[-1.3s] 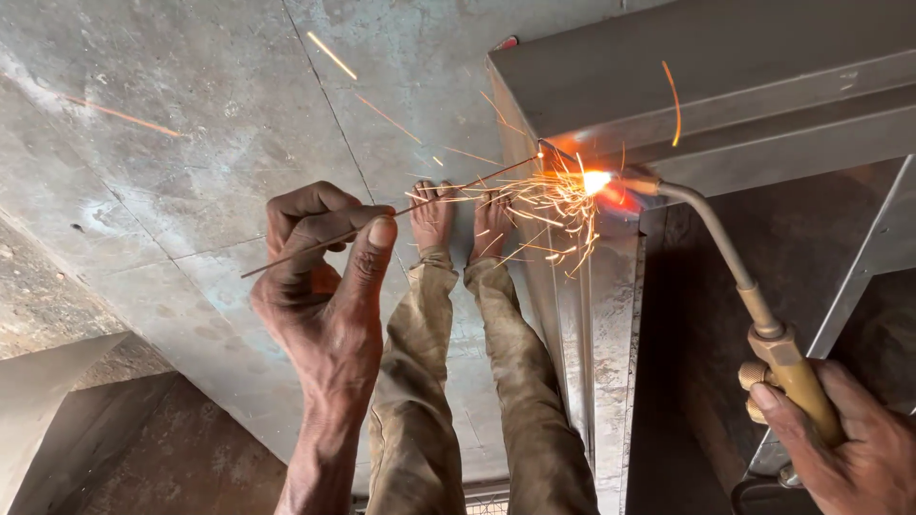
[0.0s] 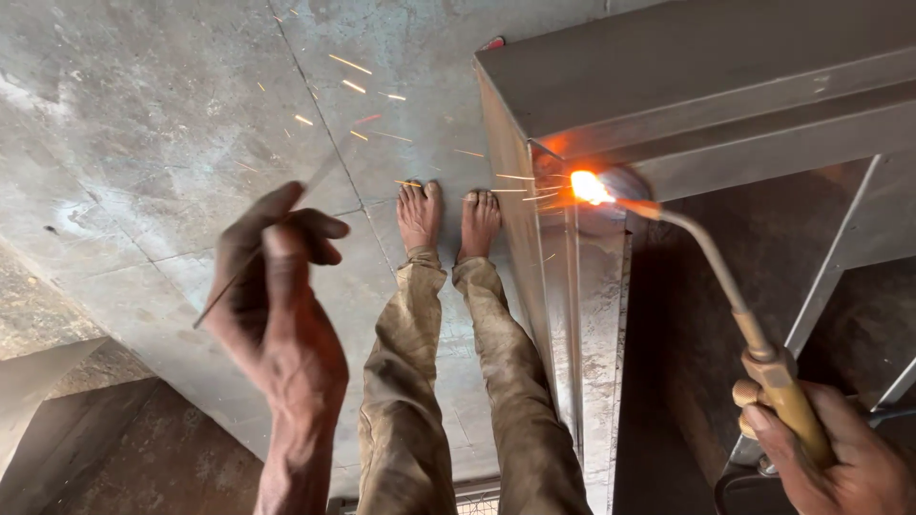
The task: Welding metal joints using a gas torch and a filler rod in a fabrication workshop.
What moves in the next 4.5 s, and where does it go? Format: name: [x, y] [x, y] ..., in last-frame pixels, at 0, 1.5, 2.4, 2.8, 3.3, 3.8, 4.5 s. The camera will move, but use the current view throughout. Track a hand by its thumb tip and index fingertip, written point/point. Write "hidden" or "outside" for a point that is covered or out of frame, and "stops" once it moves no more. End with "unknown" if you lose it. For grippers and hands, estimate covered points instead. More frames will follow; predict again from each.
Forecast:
brass gas welding torch: [769, 369] outside stops
ball-peen hammer with wooden handle: hidden [813, 481] [765, 425] [713, 365] [679, 315] [669, 327] [681, 320]
rusty flat metal bar: hidden [560, 313] [573, 314] [576, 313] [600, 306] [593, 310] [585, 314]
left hand: [288, 241]/[307, 221] [610, 384]/[606, 367] [609, 383]/[612, 365] [587, 406]/[596, 384] [598, 408]/[612, 395] [604, 407]/[607, 392] [607, 408]/[604, 385]
right hand: [772, 413]/[771, 371] [776, 500]/[790, 506] outside/[851, 496] [717, 417]/[763, 372] [678, 365]/[694, 325] [678, 384]/[697, 347] [684, 375]/[708, 342]

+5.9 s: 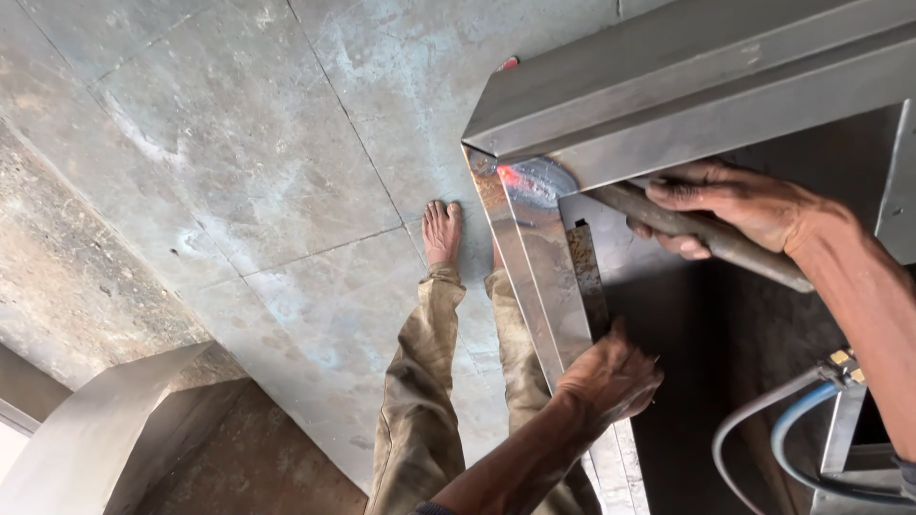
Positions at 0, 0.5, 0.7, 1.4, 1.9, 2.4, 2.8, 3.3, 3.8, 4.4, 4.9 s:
ball-peen hammer with wooden handle: [687, 229] [670, 229] [683, 245] [741, 296] [700, 293] [655, 293] [662, 285] [664, 285] [702, 269] [669, 285] [687, 246]
rusty flat metal bar: [588, 283] [590, 264] [600, 275] [610, 268] [632, 275] [632, 283] [630, 289] [637, 289] [626, 272] [627, 276] [641, 269]
left hand: [642, 392]/[634, 375] [646, 393]/[647, 370] [643, 371]/[653, 339] [652, 386]/[655, 368] [638, 389]/[663, 364] [652, 383]/[652, 359] [641, 384]/[658, 358] [666, 377]/[657, 358] [657, 379]/[651, 355] [650, 378]/[658, 347] [669, 390]/[676, 362]
right hand: [646, 188]/[633, 225] [640, 198]/[622, 218] [652, 203]/[638, 238] [730, 334]/[759, 279] [704, 326]/[714, 282] [658, 326]/[670, 268] [652, 316]/[681, 275] [645, 313]/[685, 291] [687, 311]/[739, 257] [682, 325]/[671, 288] [698, 280]/[699, 219]

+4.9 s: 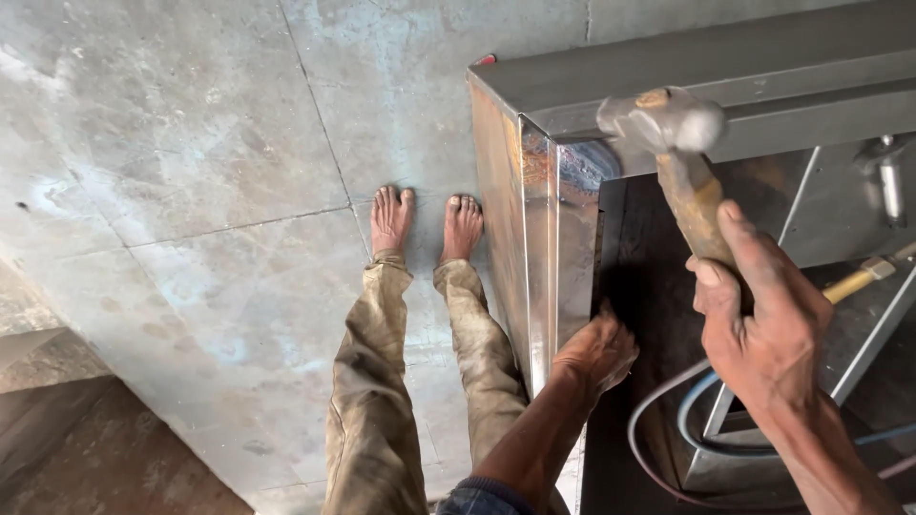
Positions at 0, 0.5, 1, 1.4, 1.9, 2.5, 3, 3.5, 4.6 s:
ball-peen hammer with wooden handle: [707, 229] [680, 244] [824, 93] [734, 132] [717, 172] [766, 347] [740, 177] [716, 205] [657, 229]
rusty flat metal bar: [598, 265] hidden hidden hidden hidden hidden [581, 275] [605, 258] hidden
left hand: [621, 373]/[624, 348] [591, 357]/[597, 338] [581, 347]/[588, 330] [579, 348]/[587, 332] [624, 370]/[629, 353] [616, 368]/[631, 347] [603, 410]/[614, 389] [689, 351]/[694, 323] [639, 334]/[631, 323]
right hand: [706, 261]/[729, 204] [675, 278]/[692, 232] [845, 110]/[820, 58] [757, 155]/[732, 95] [729, 206]/[717, 131] [788, 355]/[771, 319] [690, 111]/[689, 127] [676, 123]/[672, 152] [719, 265]/[681, 194]

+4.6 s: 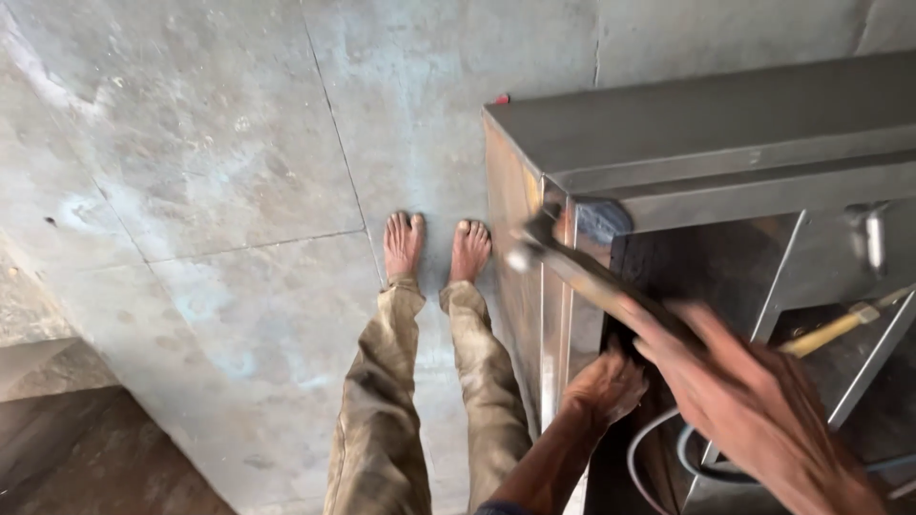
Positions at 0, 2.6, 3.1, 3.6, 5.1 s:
brass gas welding torch: [859, 315] hidden hidden [385, 442] hidden
ball-peen hammer with wooden handle: [630, 308] [847, 377] [816, 302] [902, 409] outside
steel spark lighter: [875, 240] [460, 19] [489, 64] [588, 218] [588, 218]
left hand: [624, 391]/[618, 379] [396, 19]/outside outside outside outside

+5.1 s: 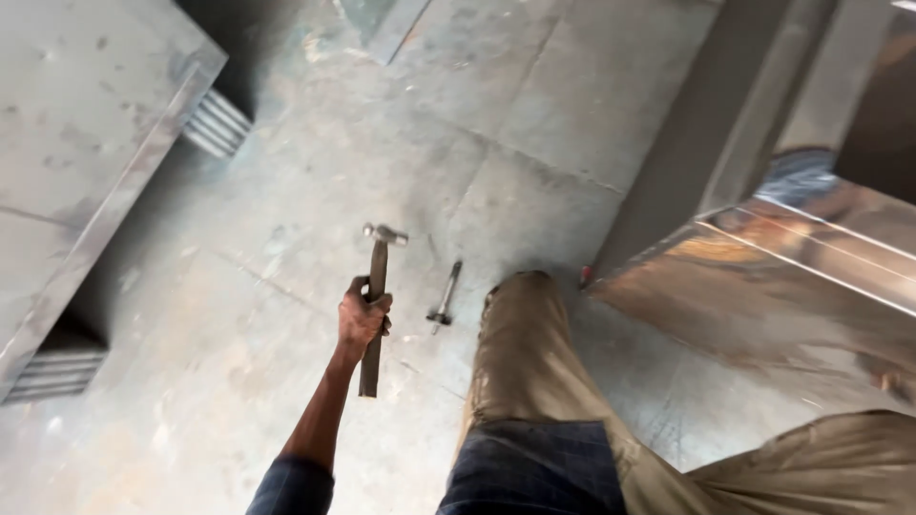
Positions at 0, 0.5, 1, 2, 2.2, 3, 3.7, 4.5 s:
ball-peen hammer with wooden handle: [375, 303] [317, 388] stops
steel spark lighter: [448, 295] [448, 295] [578, 285] [654, 350] [647, 348] [627, 351] [643, 347] [640, 344]
left hand: [386, 297]/[375, 282] [456, 298]/[467, 286] [580, 421]/[582, 373] [618, 444]/[612, 390] [610, 440]/[602, 385] [590, 433]/[593, 385] [622, 437]/[614, 390] [645, 440]/[668, 407]

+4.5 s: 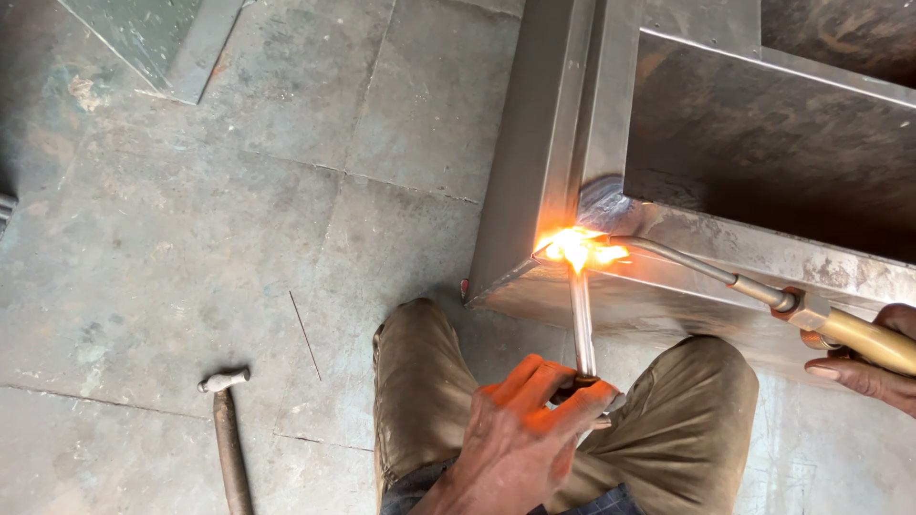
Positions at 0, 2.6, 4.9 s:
brass gas welding torch: [810, 312] [657, 258] hidden
thin filler rod: [305, 335] [305, 335] [368, 360]
steel spark lighter: [582, 329] [319, 380] [319, 380]
left hand: [589, 428]/[609, 391] [630, 308]/[631, 308] [370, 335]/[374, 323]
right hand: [832, 369]/[841, 357] [606, 286]/[622, 265] unknown

